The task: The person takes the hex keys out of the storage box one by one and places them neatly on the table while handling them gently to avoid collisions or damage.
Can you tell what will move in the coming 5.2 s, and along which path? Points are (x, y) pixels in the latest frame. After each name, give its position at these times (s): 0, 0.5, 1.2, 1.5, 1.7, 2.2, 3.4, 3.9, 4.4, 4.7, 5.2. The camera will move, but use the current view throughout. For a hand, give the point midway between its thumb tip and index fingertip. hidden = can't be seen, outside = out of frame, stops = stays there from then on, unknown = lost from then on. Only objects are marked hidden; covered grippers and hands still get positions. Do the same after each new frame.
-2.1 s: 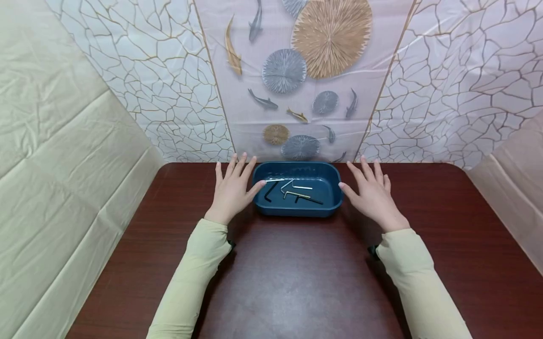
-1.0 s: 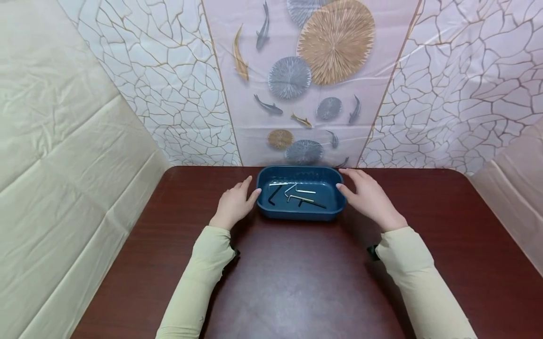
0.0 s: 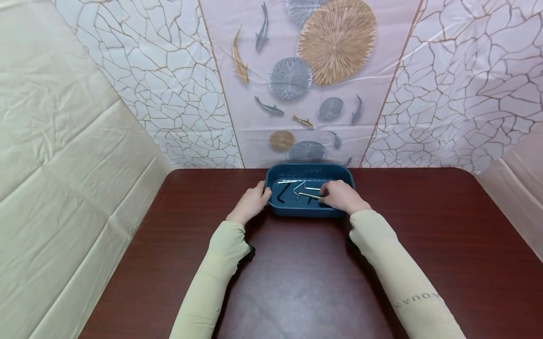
gold hex key: (310, 196) (311, 194) (312, 196) (310, 196) (309, 196) (309, 189) (294, 219) (288, 241) (289, 246) stops
right hand: (324, 196) (325, 197) (327, 200) (326, 201) (323, 200) (321, 193) (311, 220) (306, 241) (307, 244) stops

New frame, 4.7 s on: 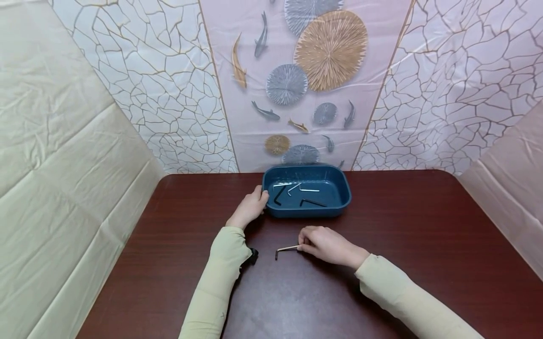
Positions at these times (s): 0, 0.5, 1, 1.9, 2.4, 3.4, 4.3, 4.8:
right hand: (305, 246) (303, 245) (302, 244) (300, 247) (300, 249) (301, 249) (307, 223) (312, 207)

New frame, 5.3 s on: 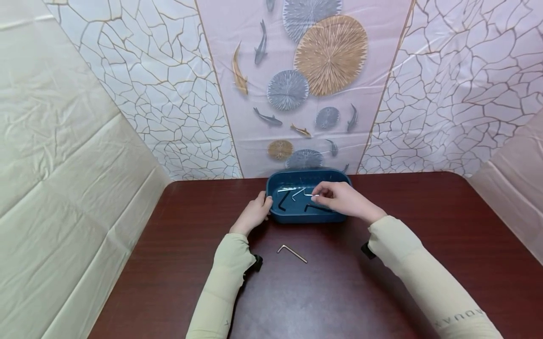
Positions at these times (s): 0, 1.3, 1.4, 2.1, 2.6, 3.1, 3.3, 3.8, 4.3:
long black hex key: (317, 208) (317, 208) (317, 208) (318, 210) (318, 211) (318, 206) (317, 205) (317, 198) (319, 191)
right hand: (318, 198) (319, 205) (319, 206) (319, 209) (319, 209) (318, 204) (318, 203) (316, 200) (317, 193)

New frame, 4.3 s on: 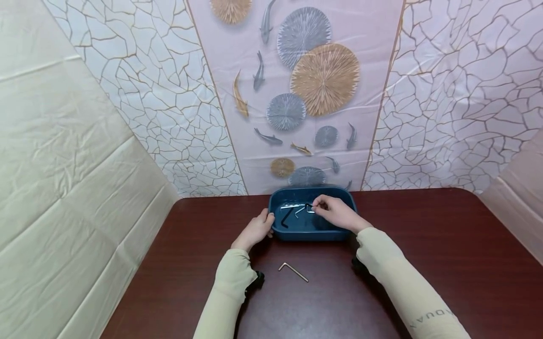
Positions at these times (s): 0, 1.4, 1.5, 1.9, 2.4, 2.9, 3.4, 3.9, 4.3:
long black hex key: (313, 206) (308, 233) (307, 236) (306, 249) (306, 259) stops
right hand: (318, 208) (315, 234) (314, 237) (313, 248) (313, 259) stops

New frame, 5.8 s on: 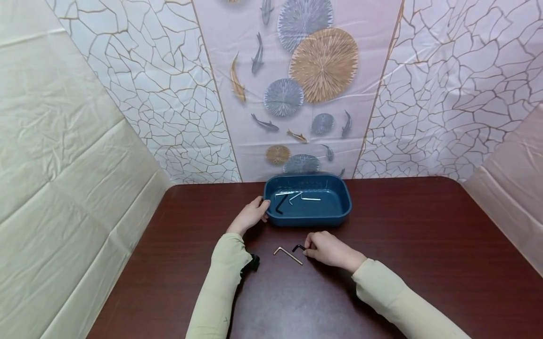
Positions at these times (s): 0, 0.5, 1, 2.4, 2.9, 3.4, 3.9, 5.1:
silver hex key: (311, 199) (311, 199) (311, 199) (311, 199) (311, 199) (311, 199) (310, 199) (304, 207)
right hand: (311, 249) (311, 250) (315, 236) (320, 203) (318, 200) (316, 199) (314, 201) (308, 206)

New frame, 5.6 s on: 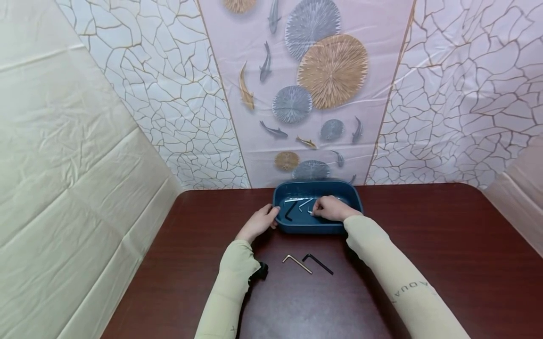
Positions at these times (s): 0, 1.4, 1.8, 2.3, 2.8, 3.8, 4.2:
silver hex key: (313, 213) (316, 209) (321, 207) (325, 203) (330, 213) (334, 242) (333, 253)
right hand: (318, 212) (321, 209) (324, 206) (327, 202) (331, 209) (335, 236) (333, 248)

